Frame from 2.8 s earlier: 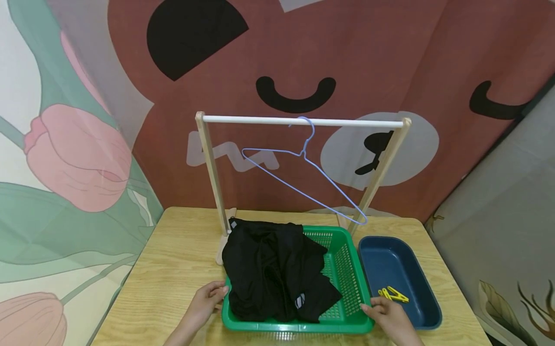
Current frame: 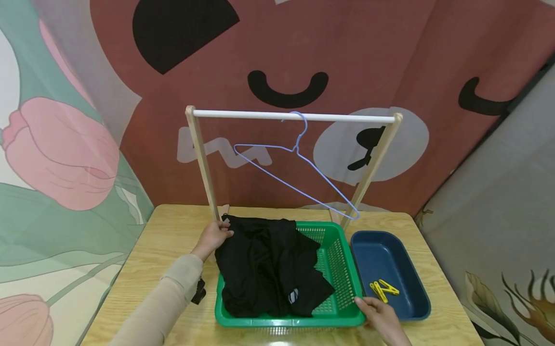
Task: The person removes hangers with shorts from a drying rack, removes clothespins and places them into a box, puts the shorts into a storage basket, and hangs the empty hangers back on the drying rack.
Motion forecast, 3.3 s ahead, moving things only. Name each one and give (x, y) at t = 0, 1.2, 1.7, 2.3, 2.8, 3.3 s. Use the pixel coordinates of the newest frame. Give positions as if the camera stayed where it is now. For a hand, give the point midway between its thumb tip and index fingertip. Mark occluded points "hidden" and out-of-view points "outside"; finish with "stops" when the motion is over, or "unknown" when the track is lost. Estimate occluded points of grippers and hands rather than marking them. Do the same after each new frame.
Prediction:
black shorts: (268, 267) (272, 267) (279, 267) (288, 269) (287, 275) hidden
left hand: (233, 229) (252, 234) (273, 259) (286, 293) (294, 304) unknown

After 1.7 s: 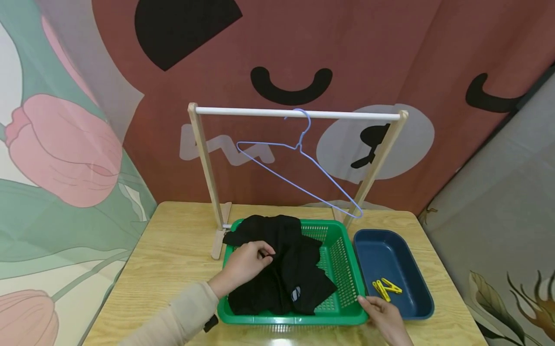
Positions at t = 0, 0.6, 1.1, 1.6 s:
black shorts: (281, 265) (290, 267) (290, 273) hidden
left hand: (275, 257) (288, 291) (296, 302) unknown

